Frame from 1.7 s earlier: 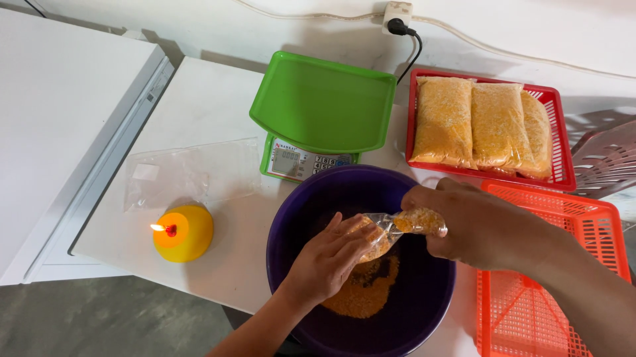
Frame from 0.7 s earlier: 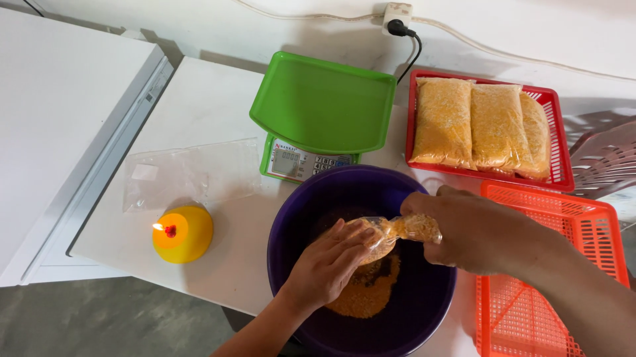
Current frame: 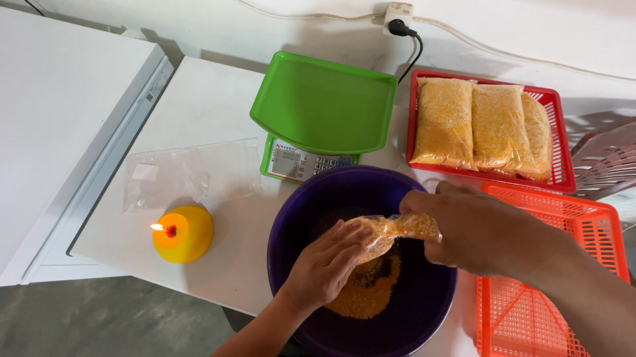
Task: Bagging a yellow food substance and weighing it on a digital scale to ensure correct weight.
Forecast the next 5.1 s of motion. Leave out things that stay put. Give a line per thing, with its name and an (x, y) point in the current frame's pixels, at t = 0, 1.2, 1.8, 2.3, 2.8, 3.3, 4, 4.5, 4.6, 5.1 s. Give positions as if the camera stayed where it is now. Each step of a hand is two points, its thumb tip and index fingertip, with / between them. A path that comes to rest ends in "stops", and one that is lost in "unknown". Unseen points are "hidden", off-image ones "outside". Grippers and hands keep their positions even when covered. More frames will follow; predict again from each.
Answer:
clear plastic scoop cup: (417, 227) (417, 223) (411, 224) (410, 223) (409, 224) (405, 226) (404, 227) (410, 224) (418, 229) (379, 268)
left hand: (360, 257)/(362, 247) (361, 256)/(363, 246) (360, 256)/(365, 244) (360, 257)/(364, 245) (361, 255)/(363, 245) (361, 255)/(363, 245) (360, 256)/(361, 247) (357, 249)/(358, 240) (353, 247)/(352, 241) (340, 233)/(341, 229)
right hand: (428, 253)/(405, 213) (428, 250)/(407, 210) (432, 246)/(409, 213) (432, 246)/(410, 215) (433, 244)/(410, 215) (435, 245)/(412, 215) (431, 243)/(409, 214) (434, 248)/(407, 204) (433, 257)/(405, 206) (388, 287)/(373, 237)

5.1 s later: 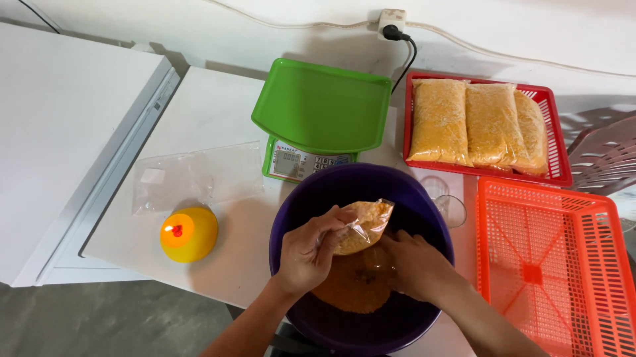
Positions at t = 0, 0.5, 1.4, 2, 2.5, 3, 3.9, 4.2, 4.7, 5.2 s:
clear plastic bag of yellow crumbs: (362, 226) (356, 229) (359, 221) (358, 219) (354, 219) (351, 215) (347, 214) (347, 211) stops
clear plastic scoop cup: (379, 262) (371, 278) (371, 278) (371, 278) (371, 278) (371, 278) (361, 261) (354, 258) (348, 249) (350, 252)
left hand: (340, 227)/(340, 223) (332, 225)/(331, 220) (329, 213)/(330, 206) (343, 223)/(344, 218) (344, 224)/(343, 217) (335, 220)/(336, 213) (333, 212)/(332, 205) stops
right hand: (389, 282)/(374, 234) (370, 267)/(377, 197) (365, 254)/(374, 214) (396, 220)/(401, 199) (379, 225)/(379, 221) (401, 208)/(401, 203) (370, 281)/(371, 248) (372, 272)/(350, 251) (356, 270)/(352, 241) (358, 272)/(347, 242)

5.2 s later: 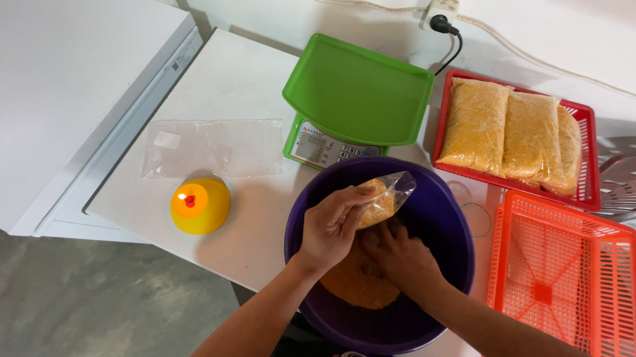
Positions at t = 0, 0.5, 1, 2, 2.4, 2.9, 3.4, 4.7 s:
clear plastic bag of yellow crumbs: (379, 201) (378, 198) (377, 198) (383, 202) (386, 214) (389, 226) stops
clear plastic scoop cup: (371, 246) (357, 261) (343, 277) (421, 237) (458, 213) (459, 213) (457, 220) (456, 221)
left hand: (364, 203)/(366, 197) (365, 201)/(367, 194) (362, 198)/(365, 191) (367, 207)/(369, 202) (375, 222)/(374, 216) (378, 233)/(378, 229) (382, 235)/(383, 229) (389, 236)/(386, 229)
right hand: (369, 265)/(361, 234) (365, 270)/(354, 246) (349, 297)/(325, 262) (429, 260)/(410, 216) (455, 240)/(449, 191) (460, 242)/(443, 191) (462, 247)/(444, 188) (458, 254)/(444, 197)

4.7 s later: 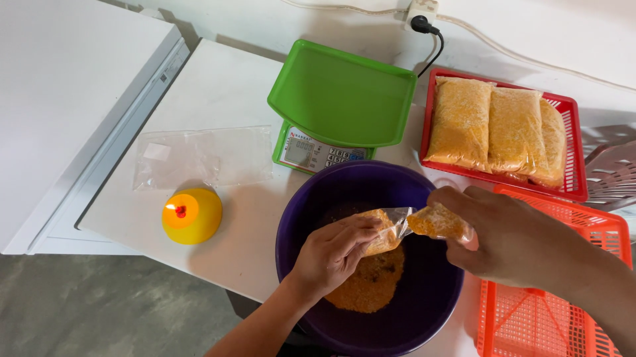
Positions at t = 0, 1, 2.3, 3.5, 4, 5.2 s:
right hand: (444, 254)/(429, 197) (453, 252)/(435, 198) (452, 246)/(443, 199) (453, 246)/(440, 197) (455, 246)/(438, 197) (455, 245)/(442, 203)

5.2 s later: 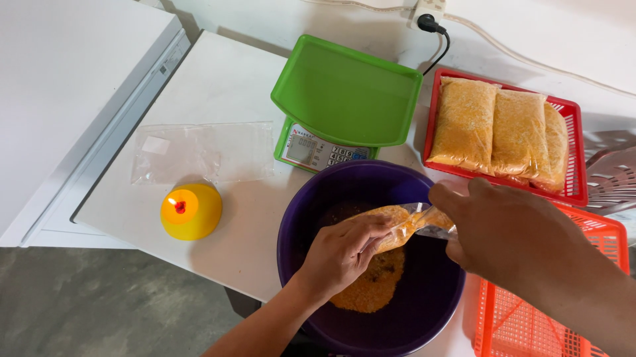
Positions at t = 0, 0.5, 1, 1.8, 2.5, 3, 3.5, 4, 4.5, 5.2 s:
clear plastic bag of yellow crumbs: (391, 227) (392, 226) (392, 226) (389, 228) (380, 231) (370, 227) (370, 208) (357, 198) (361, 196) (362, 203)
clear plastic scoop cup: (436, 221) (433, 220) (432, 221) (435, 221) (454, 223) (453, 228) (436, 238) (367, 242) (336, 266) (373, 269)
left hand: (388, 238)/(386, 227) (387, 237)/(385, 226) (386, 239)/(385, 227) (381, 238)/(379, 231) (359, 230)/(361, 227) (338, 214)/(338, 217) (356, 213)/(360, 211) (343, 200)/(340, 197) (348, 196)/(345, 194) (346, 206)/(348, 200)
right hand: (461, 247)/(448, 204) (461, 242)/(446, 203) (462, 239)/(448, 199) (459, 245)/(449, 199) (460, 255)/(458, 189) (459, 260)/(453, 193) (449, 268)/(432, 209) (387, 261)/(358, 244) (354, 285)/(330, 276) (393, 283)/(369, 252)

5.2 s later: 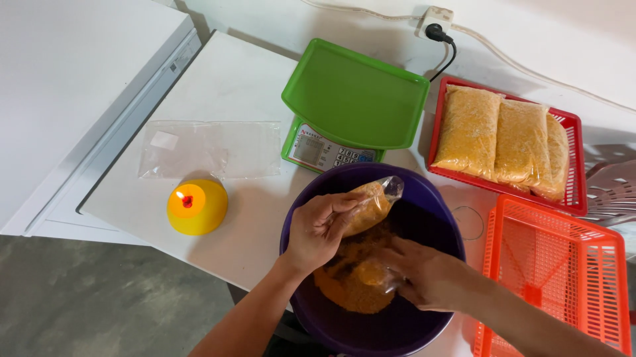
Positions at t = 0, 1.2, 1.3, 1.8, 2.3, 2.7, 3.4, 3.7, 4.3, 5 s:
clear plastic bag of yellow crumbs: (370, 206) (396, 237) (397, 237) (400, 238) (400, 238) (402, 238) (396, 235) (385, 226) (371, 218) (366, 203)
clear plastic scoop cup: (378, 273) (458, 236) (458, 236) (455, 236) (454, 234) (452, 233) (457, 223) (470, 228) (421, 275) (373, 254)
left hand: (354, 209)/(356, 203) (387, 250)/(387, 242) (389, 252)/(388, 243) (388, 251)/(388, 243) (389, 251)/(387, 244) (389, 250)/(385, 244) (384, 243)/(382, 236) (379, 223)/(376, 217) (335, 193)/(340, 194) (351, 203)/(353, 199)
right hand: (397, 287)/(374, 256) (471, 261)/(446, 209) (470, 263)/(448, 213) (471, 255)/(463, 224) (474, 256)/(465, 221) (472, 253)/(461, 219) (470, 249)/(457, 192) (479, 259)/(471, 200) (432, 300)/(408, 254) (383, 271)/(367, 254)

